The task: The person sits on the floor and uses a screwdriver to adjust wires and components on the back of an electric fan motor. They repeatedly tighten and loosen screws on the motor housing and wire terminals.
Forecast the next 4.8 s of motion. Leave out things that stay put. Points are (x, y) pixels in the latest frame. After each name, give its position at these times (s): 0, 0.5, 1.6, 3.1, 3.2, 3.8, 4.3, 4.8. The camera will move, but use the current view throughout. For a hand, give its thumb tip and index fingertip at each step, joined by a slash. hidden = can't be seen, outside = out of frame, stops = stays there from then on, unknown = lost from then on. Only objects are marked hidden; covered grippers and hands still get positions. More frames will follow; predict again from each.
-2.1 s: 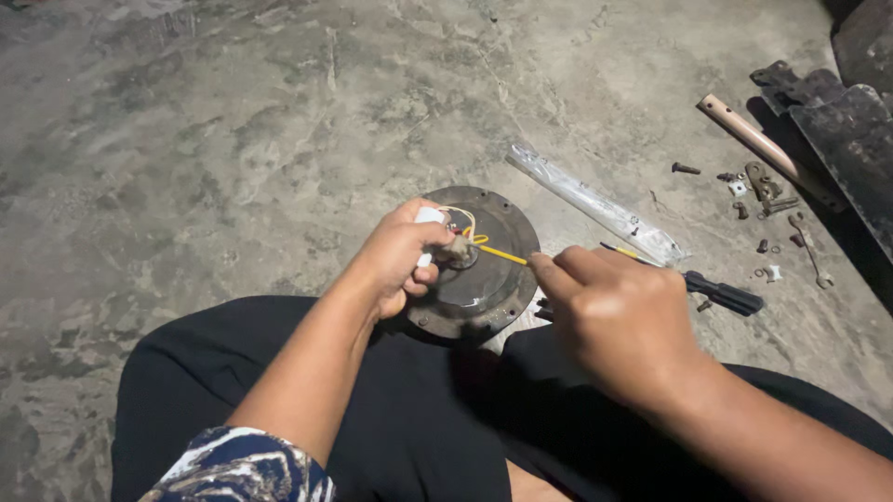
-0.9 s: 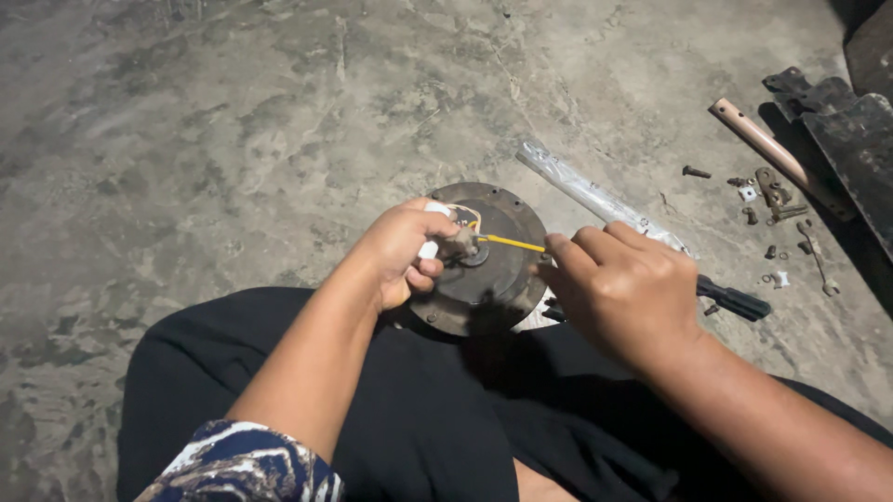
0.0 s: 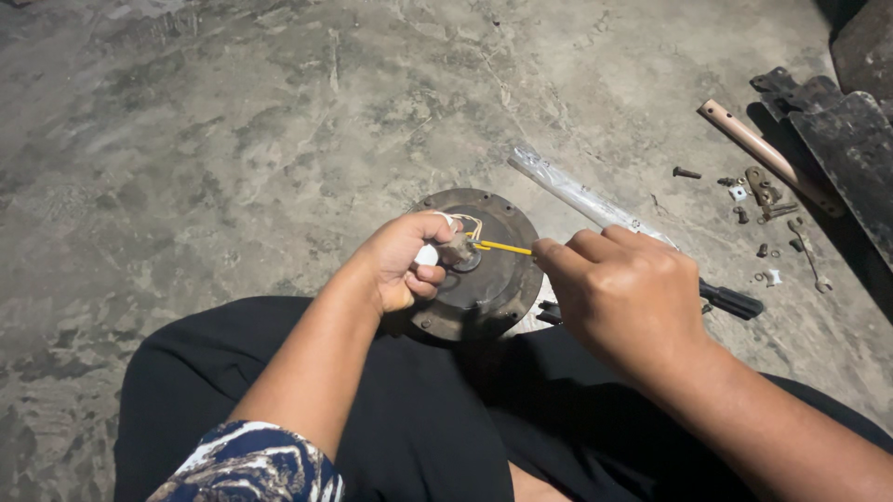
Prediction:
green-handled screwdriver with yellow shaft: (529, 252) (531, 259) (542, 268) (540, 253) (575, 217) (706, 211) (768, 212) (555, 243)
white capacitor with wired terminal block: (440, 241) (443, 237) (440, 238) (441, 243) (438, 241) (427, 235) (424, 228) (436, 234)
left hand: (450, 236)/(455, 228) (452, 239)/(450, 226) (455, 237)/(446, 226) (451, 235)/(453, 231) (446, 232)/(446, 230) (432, 221)/(434, 224) (428, 213)/(434, 225) (439, 222)/(447, 230)
right hand: (560, 266)/(547, 256) (566, 276)/(555, 269) (564, 277)/(557, 281) (584, 273)/(545, 244) (612, 233)/(585, 217) (723, 205)/(723, 200) (836, 180)/(820, 190) (591, 263)/(587, 242)

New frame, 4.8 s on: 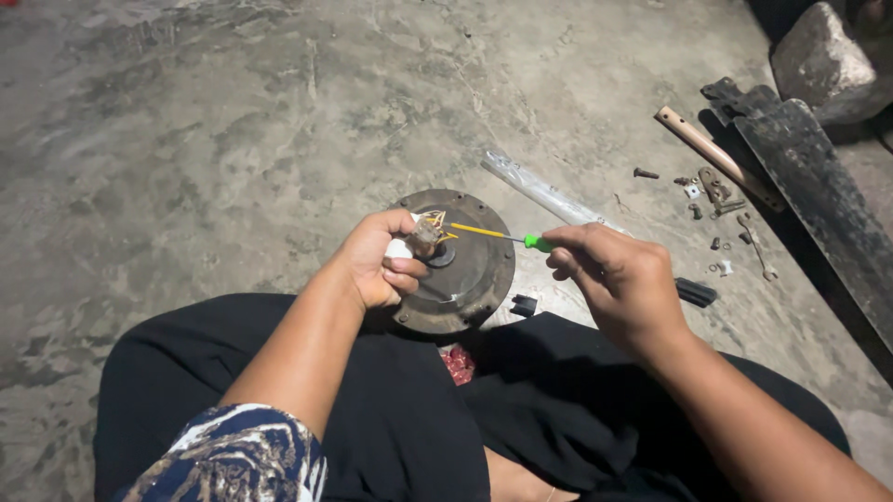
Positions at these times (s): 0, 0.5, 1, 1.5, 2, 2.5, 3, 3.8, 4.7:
green-handled screwdriver with yellow shaft: (519, 240) (511, 246) (509, 263) (506, 292) (517, 286) (525, 286) (527, 281) stops
white capacitor with wired terminal block: (412, 237) (412, 241) (412, 246) (417, 246) (422, 260) stops
left hand: (414, 225)/(421, 233) (417, 234)/(422, 232) (416, 240)/(421, 229) (428, 240)/(426, 233) (433, 258)/(437, 249) (441, 269)/(443, 263) (435, 265)/(435, 256) (431, 258)/(432, 248) (435, 254)/(438, 247)
right hand: (551, 257)/(547, 238) (545, 264)/(538, 245) (550, 293)/(536, 263) (516, 310)/(538, 324) (542, 301)/(531, 284) (535, 301)/(538, 271) (542, 291)/(537, 274) (528, 281)/(539, 274) (528, 290)/(544, 281)

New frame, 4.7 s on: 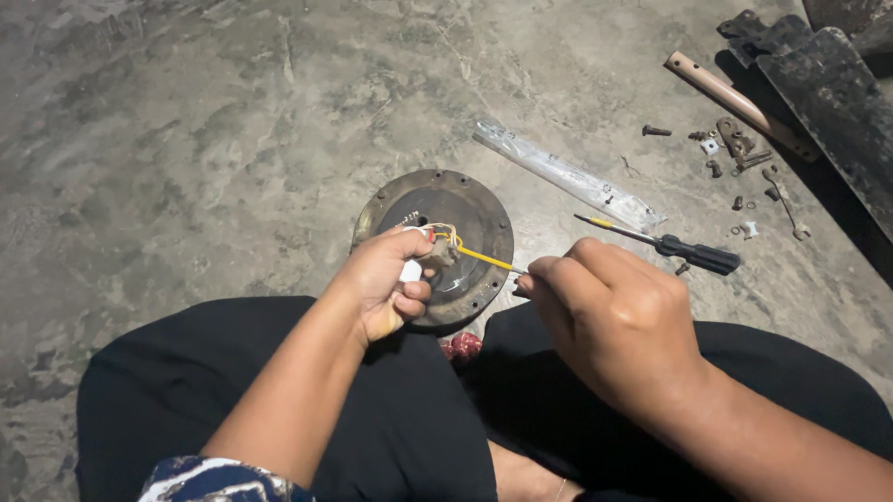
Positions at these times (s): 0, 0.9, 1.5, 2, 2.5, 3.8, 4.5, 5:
green-handled screwdriver with yellow shaft: (522, 272) (513, 277) (517, 287) (509, 299) (505, 295) (504, 305) (501, 307) (511, 310)
white capacitor with wired terminal block: (421, 252) (412, 241) (408, 252) (409, 252) (410, 267) stops
left hand: (428, 246)/(431, 237) (425, 246)/(414, 229) (422, 252)/(422, 243) (428, 247)/(421, 232) (419, 267)/(417, 260) (420, 265)/(420, 258) (415, 273)/(433, 254) (416, 270)/(432, 255)
right hand: (525, 289)/(543, 278) (542, 309)/(538, 294) (513, 300)/(517, 287) (510, 310)/(504, 324) (539, 324)/(516, 285) (507, 312)/(499, 337) (505, 316)/(495, 341) (515, 323)/(496, 340)

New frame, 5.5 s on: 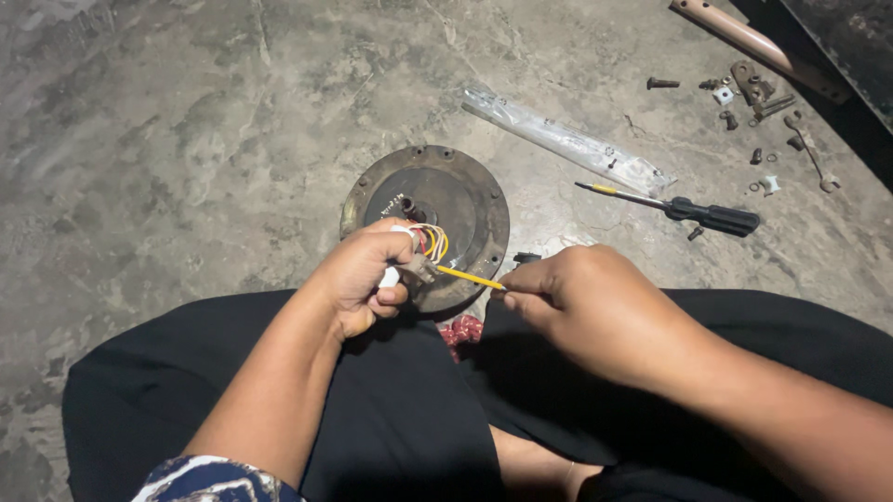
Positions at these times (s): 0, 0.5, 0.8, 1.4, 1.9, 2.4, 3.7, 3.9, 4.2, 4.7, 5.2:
green-handled screwdriver with yellow shaft: (502, 287) (501, 289) (502, 290) (499, 292) (484, 292) (492, 293) (504, 285) (489, 283) (501, 279) (486, 275) (498, 269)
left hand: (407, 258)/(423, 236) (409, 260)/(418, 242) (412, 262)/(417, 245) (417, 263)/(420, 254) (414, 253)/(412, 254) (418, 266)/(422, 259) (417, 265)/(416, 258) (419, 266)/(418, 259) (420, 258)/(416, 257) (412, 258)/(413, 254) (410, 252)/(410, 248)
right hand: (506, 302)/(492, 287) (501, 304)/(494, 290) (507, 305)/(493, 290) (516, 312)/(503, 299) (517, 330)/(517, 309) (499, 314)/(532, 319) (507, 298)/(539, 290) (485, 295)/(520, 270) (510, 291)/(531, 294) (487, 299)/(521, 294) (505, 282)/(528, 287)

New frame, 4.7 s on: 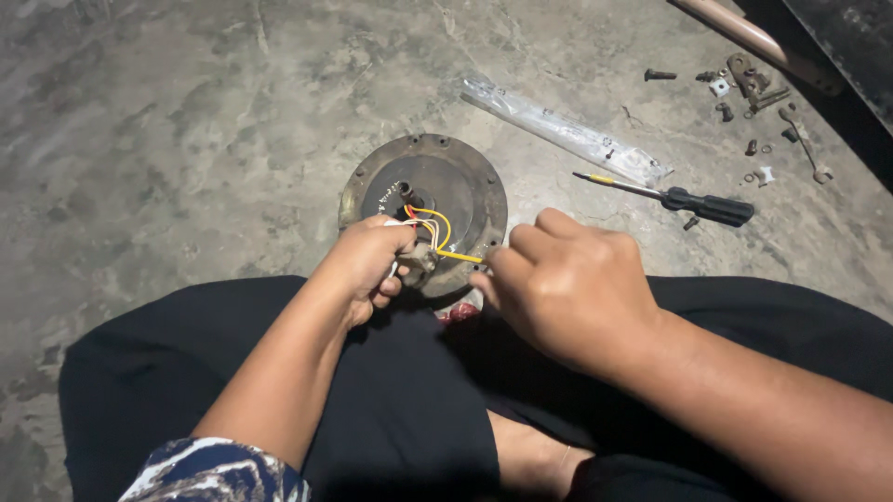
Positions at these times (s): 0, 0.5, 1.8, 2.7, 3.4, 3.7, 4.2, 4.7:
green-handled screwdriver with yellow shaft: (484, 261) (496, 256) (493, 252) (512, 236) (506, 238) (506, 255) (506, 260) (506, 264)
right hand: (485, 284)/(519, 280) (504, 268)/(526, 274) (530, 274)/(497, 231) (549, 249)/(550, 232) (549, 243)/(527, 220) (519, 273)/(544, 267) (521, 264)/(536, 289) (518, 268)/(531, 303)

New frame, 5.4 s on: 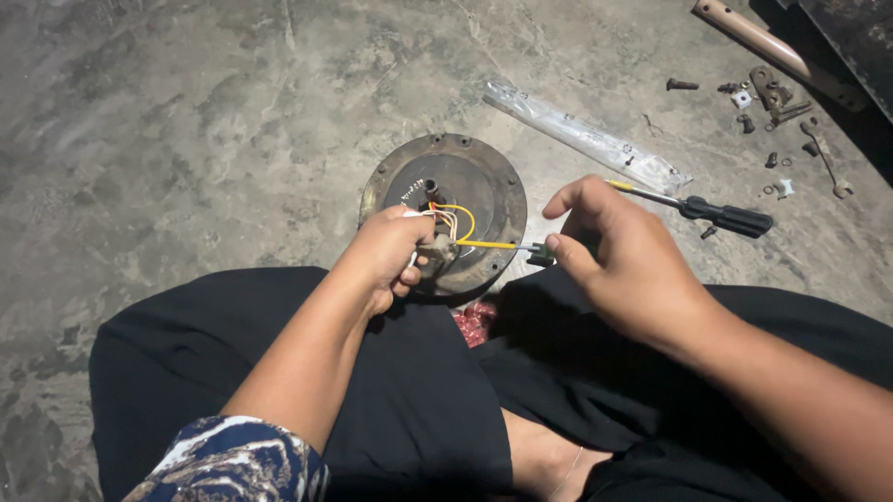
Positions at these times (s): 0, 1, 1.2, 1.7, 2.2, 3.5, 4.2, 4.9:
green-handled screwdriver with yellow shaft: (530, 248) (531, 240) (535, 235) (532, 251) (538, 244) (475, 215) (476, 224) (472, 216)
white capacitor with wired terminal block: (423, 236) (422, 238) (422, 237) (423, 237) (424, 237) (431, 237) (423, 251) (449, 228)
left hand: (431, 235)/(429, 230) (431, 238)/(430, 231) (431, 239)/(430, 231) (432, 239)/(431, 231) (432, 240)/(433, 231) (440, 251)/(447, 236) (437, 263)/(442, 238) (456, 245)/(456, 225)
right hand: (551, 245)/(558, 217) (553, 233)/(560, 208) (553, 234)/(562, 204) (549, 244)/(554, 248) (548, 263)/(554, 243) (470, 244)/(469, 257) (469, 234)/(471, 261) (466, 236)/(471, 249)

